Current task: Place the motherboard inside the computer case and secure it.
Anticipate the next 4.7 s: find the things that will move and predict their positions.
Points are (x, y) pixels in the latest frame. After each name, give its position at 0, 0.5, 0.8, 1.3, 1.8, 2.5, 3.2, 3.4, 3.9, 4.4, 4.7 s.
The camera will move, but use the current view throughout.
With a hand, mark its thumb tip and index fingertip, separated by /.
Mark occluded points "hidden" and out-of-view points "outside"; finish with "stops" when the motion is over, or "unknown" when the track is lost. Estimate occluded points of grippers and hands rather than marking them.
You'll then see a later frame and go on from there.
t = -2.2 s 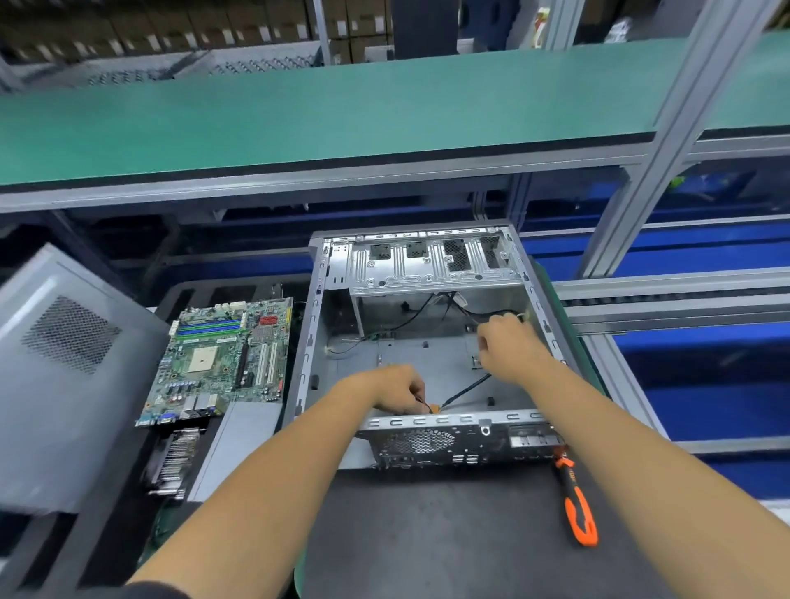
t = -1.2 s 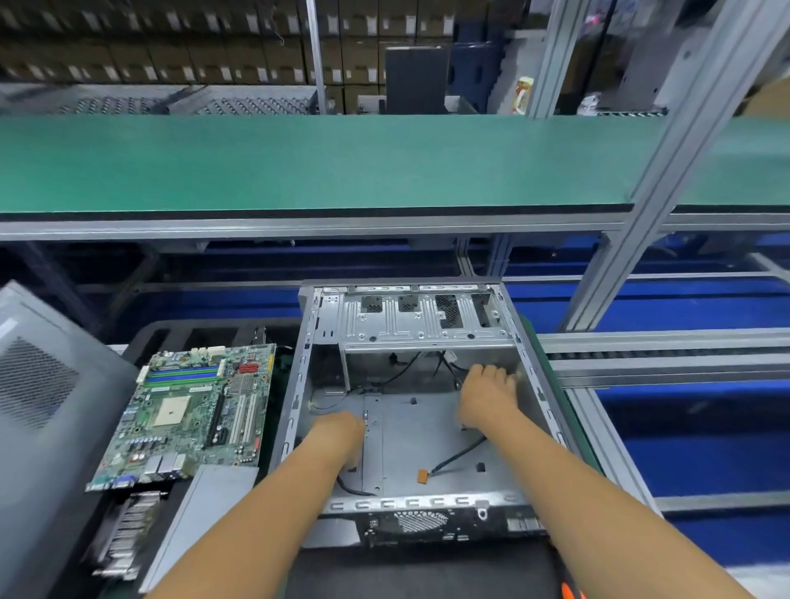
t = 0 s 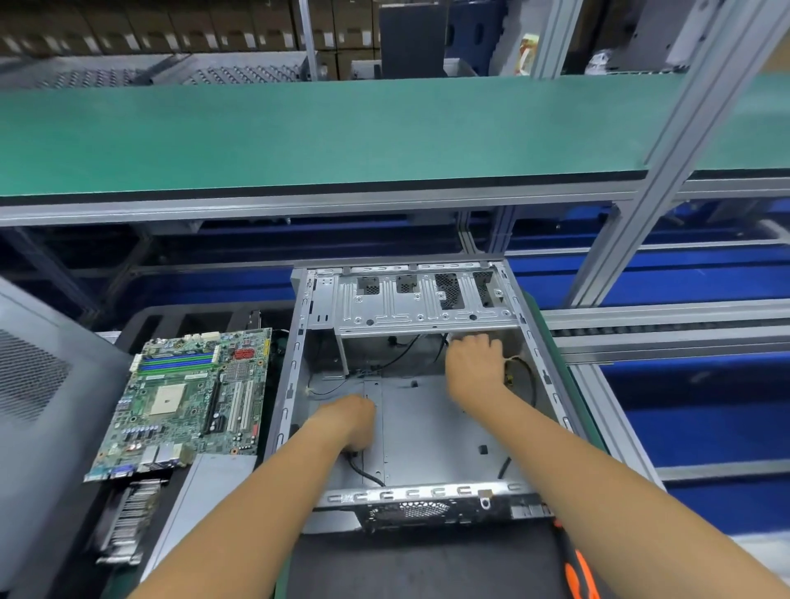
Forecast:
black cable with white connector: (355, 468) (358, 457) (359, 451) stops
black cable with yellow connector: (504, 375) (495, 384) (508, 381) (504, 386) (490, 396) (383, 389) (387, 400) (388, 404) (390, 412) (366, 351) (377, 348)
left hand: (358, 421)/(362, 418) (477, 363)/(480, 346) (507, 370)/(507, 351) (507, 362)/(510, 354) (476, 377)/(475, 373) (360, 366)/(372, 347) (372, 374)/(385, 363) (354, 366)/(357, 364) (376, 376)/(380, 377) (323, 406)/(328, 402) (344, 391)/(343, 383)
right hand: (460, 367)/(459, 345) (501, 316)/(487, 329) (505, 306)/(491, 316) (506, 305)/(497, 316) (506, 305)/(498, 317) (499, 310)/(495, 322) (436, 367)/(442, 347) (416, 365)/(421, 361) (395, 377)/(387, 375) (401, 410)/(400, 417) (419, 384)/(418, 381)

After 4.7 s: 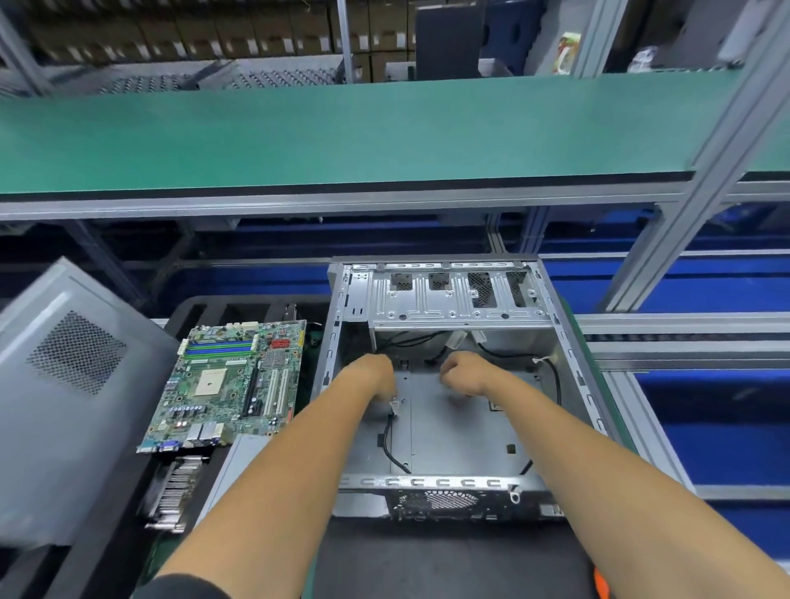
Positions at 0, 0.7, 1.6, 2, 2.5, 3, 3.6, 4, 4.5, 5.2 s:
green motherboard: (228, 384) (228, 384) (228, 384) (228, 384) (222, 385) (225, 384) (208, 372) (197, 347) (302, 324) (467, 414)
black cable with yellow connector: (407, 343) (391, 368) (464, 386) (464, 386) (464, 386) (464, 386) (464, 386) (464, 386) (464, 386) hidden
left hand: (375, 383)/(374, 376) (391, 394)/(390, 402) (326, 302)/(315, 322) (213, 378)/(201, 388) (168, 391)/(151, 388) (179, 389)/(155, 386) (154, 373)/(133, 396) (137, 349)/(123, 369) (201, 297)/(205, 326) (376, 395)/(370, 410)
right hand: (449, 380)/(447, 377) (431, 367)/(418, 373) (366, 362)/(368, 376) (271, 357)/(275, 360) (255, 360)/(264, 358) (253, 361)/(267, 361) (257, 346)/(252, 345) (252, 309)/(249, 310) (379, 286)/(390, 292) (567, 383)/(587, 401)

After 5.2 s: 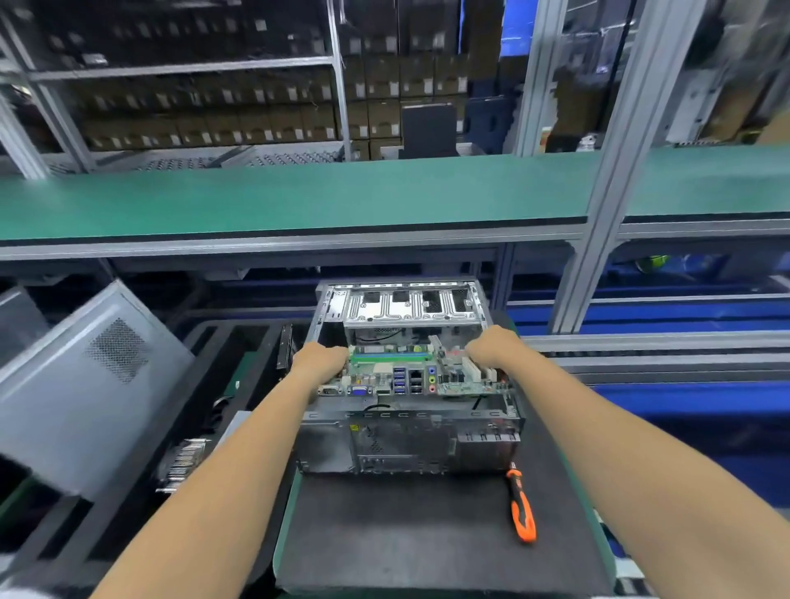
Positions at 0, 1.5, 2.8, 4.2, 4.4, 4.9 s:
green motherboard: (405, 371) (399, 360) stops
black cable with white connector: (374, 406) hidden (366, 427) (368, 433) (362, 437) (354, 428)
left hand: (340, 356)/(336, 367) (364, 356)/(350, 361) (408, 427)/(419, 421) (382, 430)/(396, 428) (380, 435)/(398, 433) (367, 414)/(366, 409)
right hand: (474, 346)/(484, 355) (440, 344)/(459, 346) (429, 346)/(435, 349) (413, 364)/(417, 369) stops

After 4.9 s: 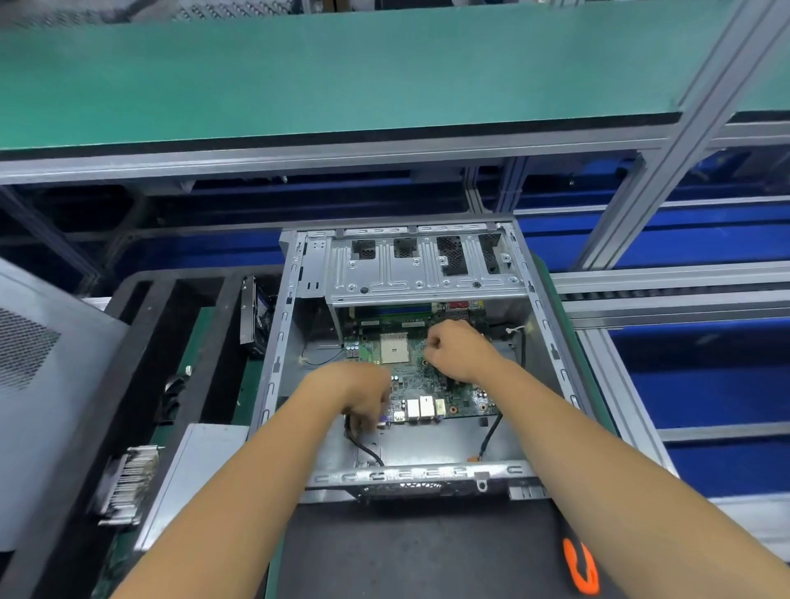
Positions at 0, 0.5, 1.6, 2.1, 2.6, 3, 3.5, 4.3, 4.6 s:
black cable with white connector: (354, 441) (348, 438) (338, 442) (334, 448) (334, 447) (339, 450) stops
left hand: (371, 429)/(369, 422) (360, 406)/(367, 387) (335, 388)/(335, 384) (358, 401)/(354, 399) (354, 407)/(349, 407) (359, 407)/(351, 401) (360, 405)/(356, 402) (364, 405)/(364, 405) (368, 404)/(369, 403)

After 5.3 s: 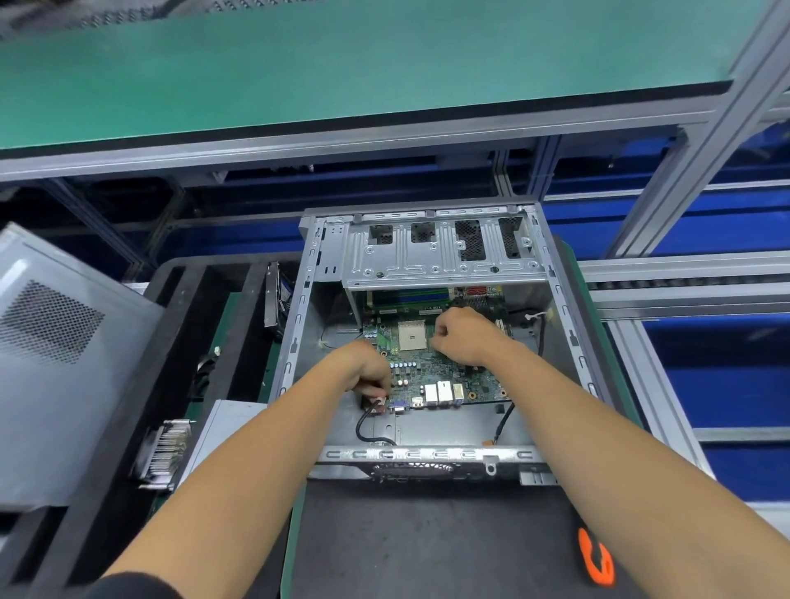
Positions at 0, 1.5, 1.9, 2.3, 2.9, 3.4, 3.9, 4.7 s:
left hand: (384, 387)/(383, 386) (382, 385)/(385, 368) (384, 384)/(377, 365) (379, 385)/(374, 373) (377, 389)/(376, 370) (368, 387)/(370, 387) (374, 389)/(377, 389) (384, 394)/(384, 395)

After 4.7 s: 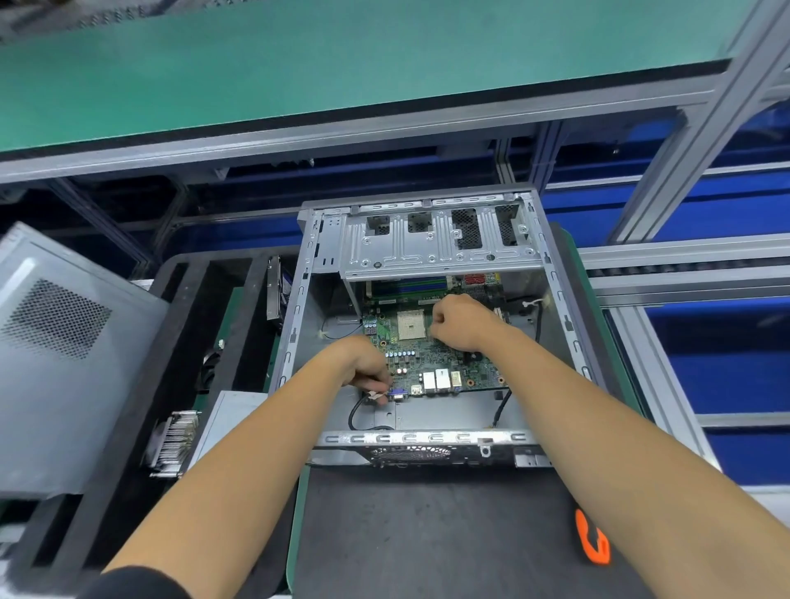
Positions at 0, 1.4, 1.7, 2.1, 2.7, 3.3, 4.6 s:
left hand: (383, 381)/(384, 383) (381, 372)/(377, 364) (387, 373)/(374, 357) (386, 373)/(379, 368) (384, 372)/(378, 363) (451, 375)/(443, 350) (435, 372)/(434, 363)
right hand: (433, 327)/(444, 333) (433, 327)/(445, 330) (432, 327)/(444, 331) (433, 328)/(446, 334) (434, 327)/(447, 332) (478, 342)/(478, 343) (460, 275)/(477, 296)

